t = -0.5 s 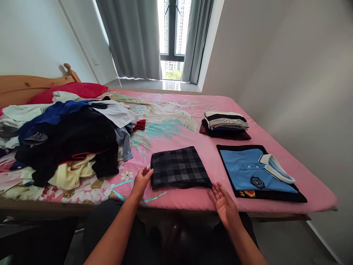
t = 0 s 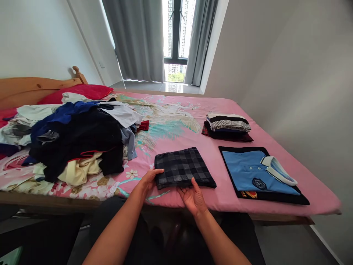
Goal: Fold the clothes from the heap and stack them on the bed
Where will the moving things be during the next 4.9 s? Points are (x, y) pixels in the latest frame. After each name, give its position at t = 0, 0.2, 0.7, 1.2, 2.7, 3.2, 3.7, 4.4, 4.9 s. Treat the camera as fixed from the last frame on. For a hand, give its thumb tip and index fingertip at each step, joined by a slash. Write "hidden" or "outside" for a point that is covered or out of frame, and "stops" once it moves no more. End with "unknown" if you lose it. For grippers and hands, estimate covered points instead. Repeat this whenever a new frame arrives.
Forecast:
dark plaid folded garment: (182, 169) (183, 169) (181, 171) (191, 169) (229, 117) (226, 118) stops
left hand: (165, 170)/(166, 169) (165, 173)/(166, 170) (164, 175)/(166, 168) (162, 162)/(168, 165) unknown
right hand: (191, 178)/(187, 176) (193, 176)/(192, 170) (190, 175)/(188, 170) (200, 170)/(199, 165) (233, 114)/(233, 114) (229, 116)/(230, 114) (229, 119)/(229, 118) (222, 120)/(229, 117) (171, 173)/(168, 166)

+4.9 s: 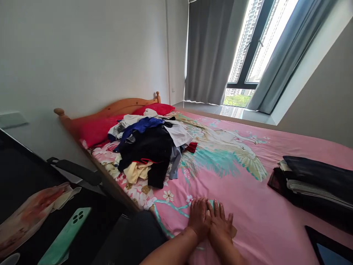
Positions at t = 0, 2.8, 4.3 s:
blue shorts with white stripes: (141, 126) (172, 262) outside
left hand: (207, 213)/(209, 201) outside outside
right hand: (211, 217)/(210, 204) outside outside

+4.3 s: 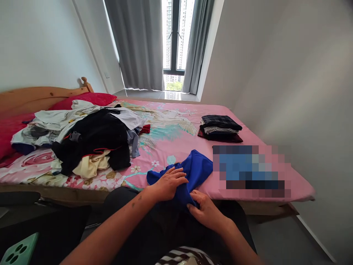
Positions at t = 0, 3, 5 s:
blue shorts with white stripes: (185, 175) (174, 169) (191, 188)
left hand: (175, 186)/(188, 183) (145, 154)/(150, 159) (206, 209)/(208, 217)
right hand: (190, 205)/(188, 206) (181, 169)/(175, 166) unknown

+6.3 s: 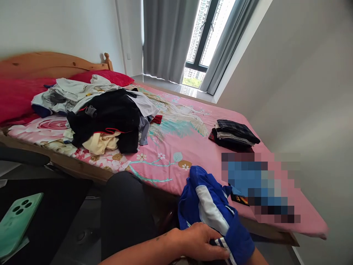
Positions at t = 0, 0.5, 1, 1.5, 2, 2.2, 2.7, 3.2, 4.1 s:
blue shorts with white stripes: (211, 210) (194, 197) (208, 172) (199, 175) (210, 174) (212, 176) (199, 177) (200, 184) (202, 189)
left hand: (227, 259)/(227, 256) (176, 166)/(181, 170) (165, 169)/(172, 162) (182, 189)/(178, 174) (195, 191)/(191, 175) (205, 170)/(211, 165) (182, 144)/(185, 136) (187, 148)/(184, 139) (180, 157)/(174, 150)

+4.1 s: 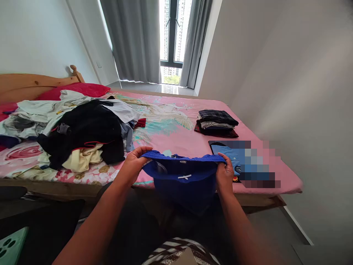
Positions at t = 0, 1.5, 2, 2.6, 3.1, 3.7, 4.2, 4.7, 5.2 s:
blue shorts with white stripes: (185, 179) (190, 145) (185, 168) (178, 143) (176, 157) (177, 156) (176, 156) (177, 157) (161, 156)
left hand: (157, 155)/(153, 149) (126, 121)/(134, 118) unknown
right hand: (219, 161)/(217, 154) (270, 123)/(254, 112) (234, 120)/(227, 119) (216, 158)/(211, 155) (210, 187)/(206, 176) (212, 185)/(204, 176) (215, 180)/(212, 183) (208, 177)/(209, 179) (156, 180)/(156, 175)

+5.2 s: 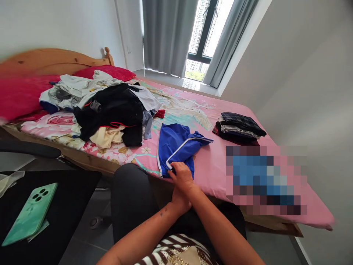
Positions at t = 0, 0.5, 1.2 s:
left hand: (192, 193)/(193, 180) (173, 196)/(177, 194) (160, 179)/(161, 176)
right hand: (171, 171)/(171, 166) (172, 170)/(168, 164) (168, 179)/(166, 168)

